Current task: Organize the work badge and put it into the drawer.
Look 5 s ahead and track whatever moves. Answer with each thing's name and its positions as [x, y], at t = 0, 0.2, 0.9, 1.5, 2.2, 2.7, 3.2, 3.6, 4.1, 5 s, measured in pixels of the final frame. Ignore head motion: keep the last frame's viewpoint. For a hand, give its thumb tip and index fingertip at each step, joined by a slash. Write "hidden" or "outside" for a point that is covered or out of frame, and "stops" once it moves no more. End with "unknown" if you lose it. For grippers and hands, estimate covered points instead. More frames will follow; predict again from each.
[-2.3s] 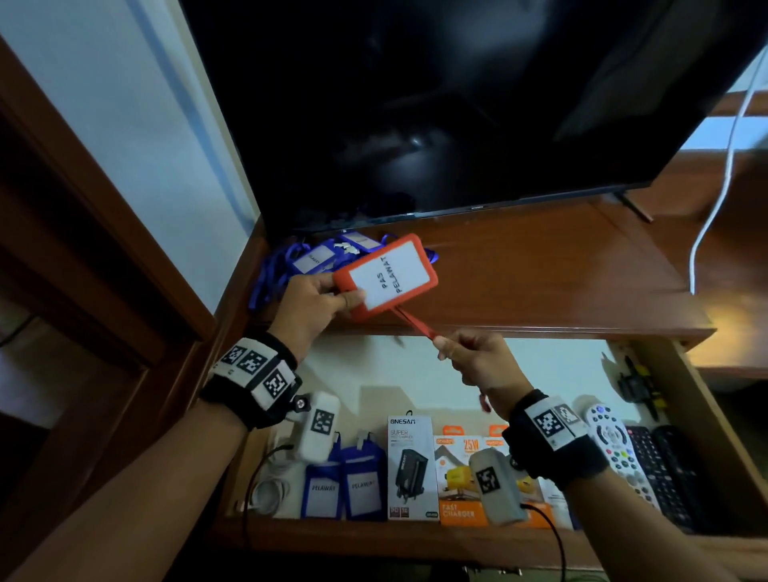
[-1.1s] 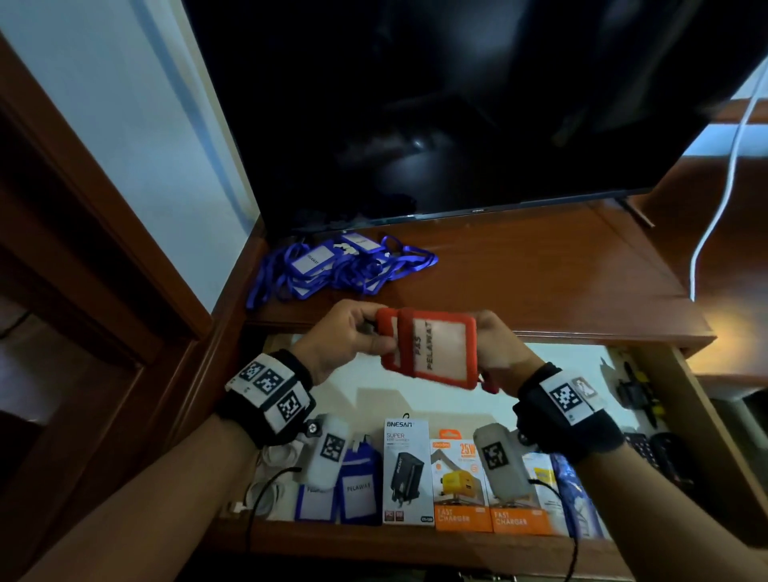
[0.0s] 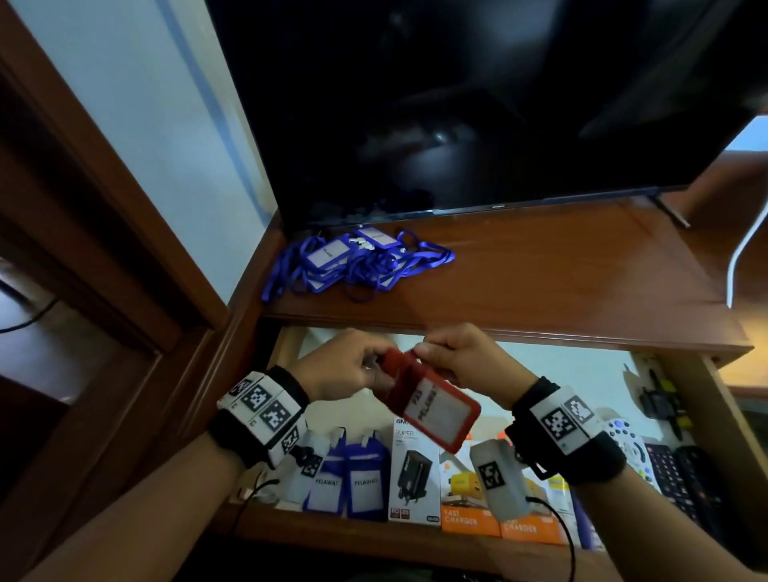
red badge holder with red lanyard: [430, 403] [443, 353] [354, 362] [295, 444] [313, 462] [315, 467] [328, 442] stops
blue badge holder with lanyard: [328, 254] [328, 254] [328, 254] [319, 249] [328, 265] [347, 225] [402, 140] [524, 93] [554, 91] [546, 157]
left hand: [392, 381]/[397, 376] [403, 349]/[406, 340] [330, 368]/[340, 353] [326, 424]/[319, 417] [339, 439]/[328, 440] [333, 427]/[339, 413] [357, 319]/[350, 288] [375, 308]/[374, 271] [376, 310]/[384, 279] [431, 295]/[430, 268]
right hand: [413, 346]/[430, 371] [415, 343]/[418, 346] [394, 317]/[388, 327] [329, 257]/[339, 243] [327, 275]/[352, 238] [365, 218]/[375, 219] [431, 144]/[439, 157] [554, 112]/[562, 124] [589, 103]/[596, 116] [586, 155]/[590, 164]

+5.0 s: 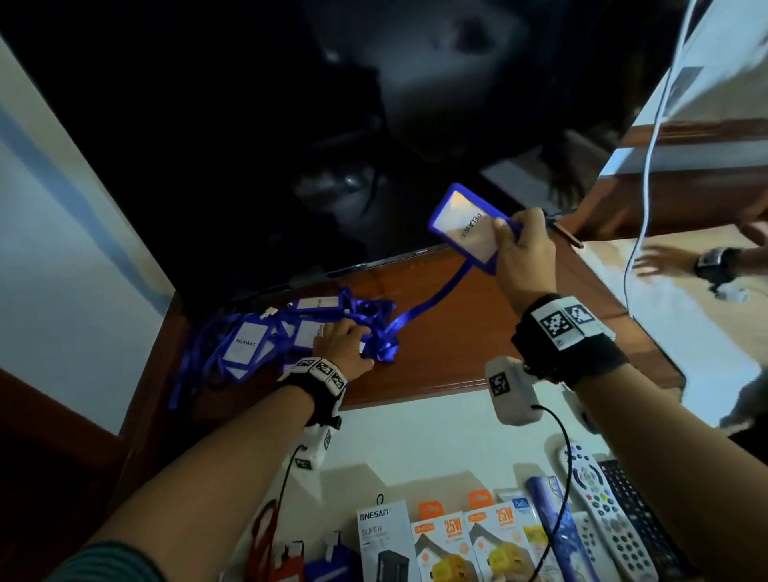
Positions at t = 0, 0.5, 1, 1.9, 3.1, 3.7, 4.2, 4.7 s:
blue badge holder with lanyard: [469, 226] [466, 290] [449, 315] [381, 400] hidden hidden hidden [432, 279]
blue badge holder with lanyard: hidden hidden [332, 395] hidden [365, 323] [366, 324] [373, 323] [380, 332]
blue badge holder with lanyard: hidden hidden hidden hidden hidden hidden [377, 295] [356, 299]
tangled bunch of blue badges and lanyards: [288, 337] [285, 337] [318, 331] [289, 335] [335, 288] [318, 286] [291, 314] [294, 323]
left hand: [372, 362]/[366, 331] [368, 332]/[361, 332] [318, 213]/[332, 214] [368, 402]/[353, 350] [346, 225]/[341, 225] [320, 192]/[321, 205] [276, 226]/[264, 231] [279, 258]/[274, 268]
right hand: [503, 218]/[508, 225] [490, 282]/[490, 293] [465, 317]/[462, 324] [402, 217]/[398, 241] [447, 177]/[427, 198] [446, 268]/[434, 255] [468, 231]/[454, 222] [462, 246]/[450, 248]

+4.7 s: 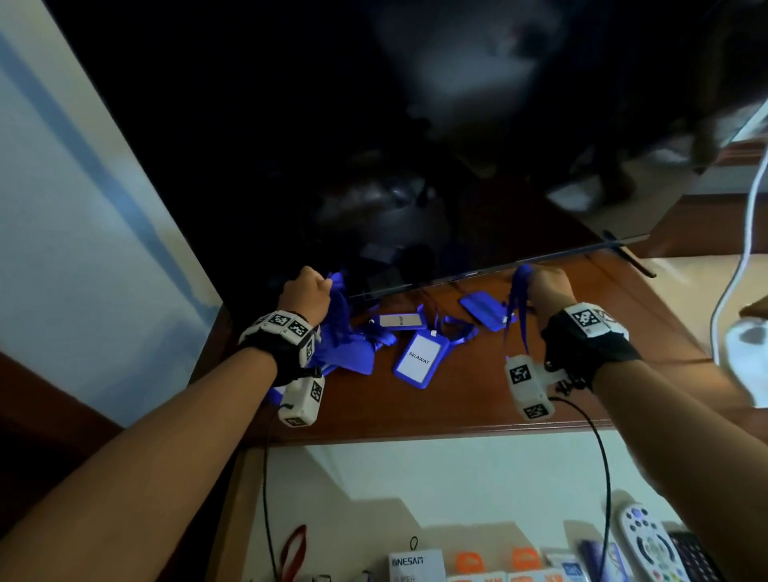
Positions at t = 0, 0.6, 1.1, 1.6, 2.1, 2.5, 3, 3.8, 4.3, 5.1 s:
blue badge holder with lanyard: [486, 311] [510, 360] [458, 424] [511, 494] [468, 531] [411, 444] [410, 493] [366, 406] [379, 427] [405, 440]
tangled bunch of blue badges and lanyards: [336, 346] [300, 362] stops
left hand: [326, 279]/[319, 287] [484, 365]/[477, 305] [456, 397]/[457, 380] [503, 456]/[500, 443] [465, 482]/[472, 462] [382, 417]/[382, 402] [367, 495]/[387, 441] [332, 418]/[335, 421] [358, 435]/[345, 431] [355, 459]/[368, 440]
right hand: [522, 277]/[509, 277] [541, 184]/[508, 219] [605, 371]/[578, 349] [496, 432]/[510, 450] [482, 473]/[465, 461] [424, 462]/[425, 478] [423, 487]/[446, 523] [409, 467]/[422, 494] [381, 455]/[389, 483] [391, 492]/[406, 513]

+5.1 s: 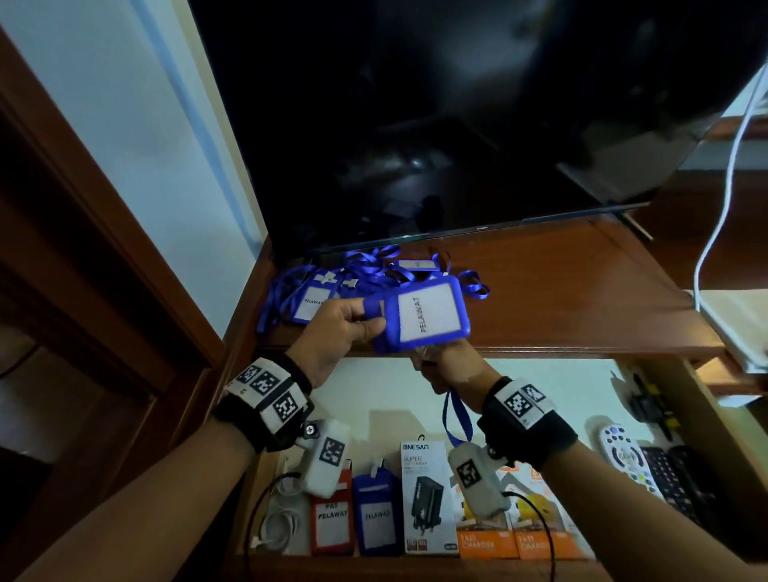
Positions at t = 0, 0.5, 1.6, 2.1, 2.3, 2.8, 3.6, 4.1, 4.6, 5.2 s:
blue badge holder with lanyard: [422, 313] [400, 325] [399, 323] [405, 373] [389, 398] [327, 497] [327, 510] [333, 507] stops
blue badge holder with lanyard: [437, 290] [437, 290] [437, 290] [437, 290] [437, 290] [437, 290] [439, 296] [439, 290] [462, 260] [375, 192]
left hand: [384, 325]/[395, 310] [377, 329]/[368, 327] [358, 328]/[369, 307] [366, 376]/[376, 359] [351, 399]/[362, 386] [331, 462]/[325, 464] [336, 459]/[336, 447] [431, 288]/[431, 307] [458, 250]/[474, 237] [369, 181]/[380, 163]
right hand: [410, 353]/[421, 365] [392, 348]/[399, 370] [400, 355]/[396, 356] [405, 395]/[399, 407] [431, 398]/[422, 403] [427, 320]/[439, 316] [440, 306]/[434, 311] [449, 316]/[453, 320] [458, 279]/[461, 249] [497, 319]/[489, 316]

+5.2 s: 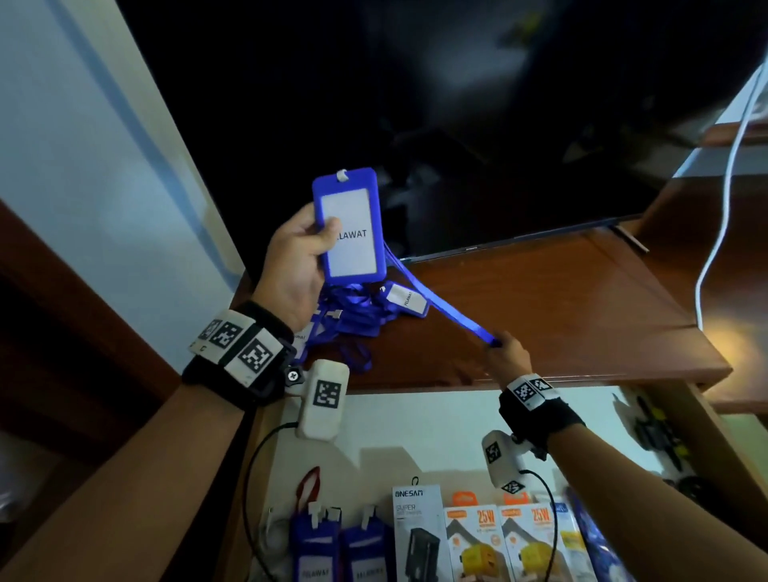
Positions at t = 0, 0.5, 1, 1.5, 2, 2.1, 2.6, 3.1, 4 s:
blue badge holder with lanyard: [349, 228] [433, 364] [423, 406] [446, 394] [488, 440] [496, 448] [463, 376] [373, 362] [370, 477]
left hand: [338, 223]/[350, 203] [436, 352]/[447, 323] [416, 394]/[432, 375] [433, 384]/[433, 369] [458, 425]/[469, 383] [463, 427]/[471, 395] [426, 376]/[414, 356] [344, 374]/[343, 360] [340, 450]/[353, 432]
right hand: [489, 352]/[481, 348] [480, 311]/[443, 320] [460, 363]/[482, 373] [457, 364]/[449, 365] [462, 404]/[469, 412] [472, 399]/[492, 413] [485, 378]/[474, 379] [422, 398]/[425, 421] [371, 412]/[386, 426]

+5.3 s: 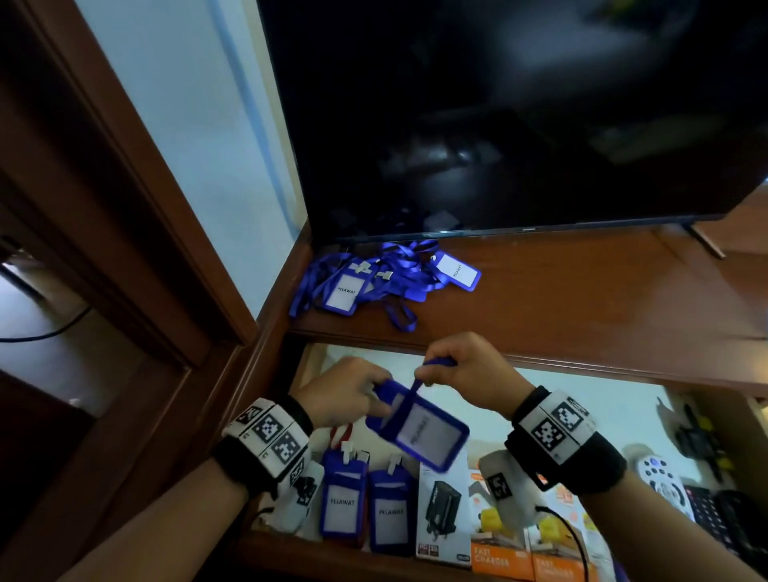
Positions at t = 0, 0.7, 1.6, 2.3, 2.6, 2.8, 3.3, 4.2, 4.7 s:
blue badge holder with lanyard: [420, 427] [460, 364] [388, 474] [394, 500] stops
blue badge holder with lanyard: [456, 271] [456, 271] [454, 268] [499, 309] [511, 322] [511, 334] [488, 344] [424, 380] [387, 339]
left hand: [389, 408]/[386, 407] [424, 376]/[424, 357] [393, 448]/[387, 444] [410, 464]/[411, 445] [433, 417]/[432, 409] [451, 403]/[452, 399] [489, 311]/[493, 332] [413, 357]/[432, 321] [380, 312]/[383, 273]
right hand: [413, 370]/[426, 382] [445, 382]/[445, 395] [449, 310]/[453, 282] [472, 350]/[498, 322] [503, 368]/[519, 339] [529, 366]/[528, 349] [499, 361]/[500, 355] [423, 343]/[413, 309] [478, 268]/[470, 262]

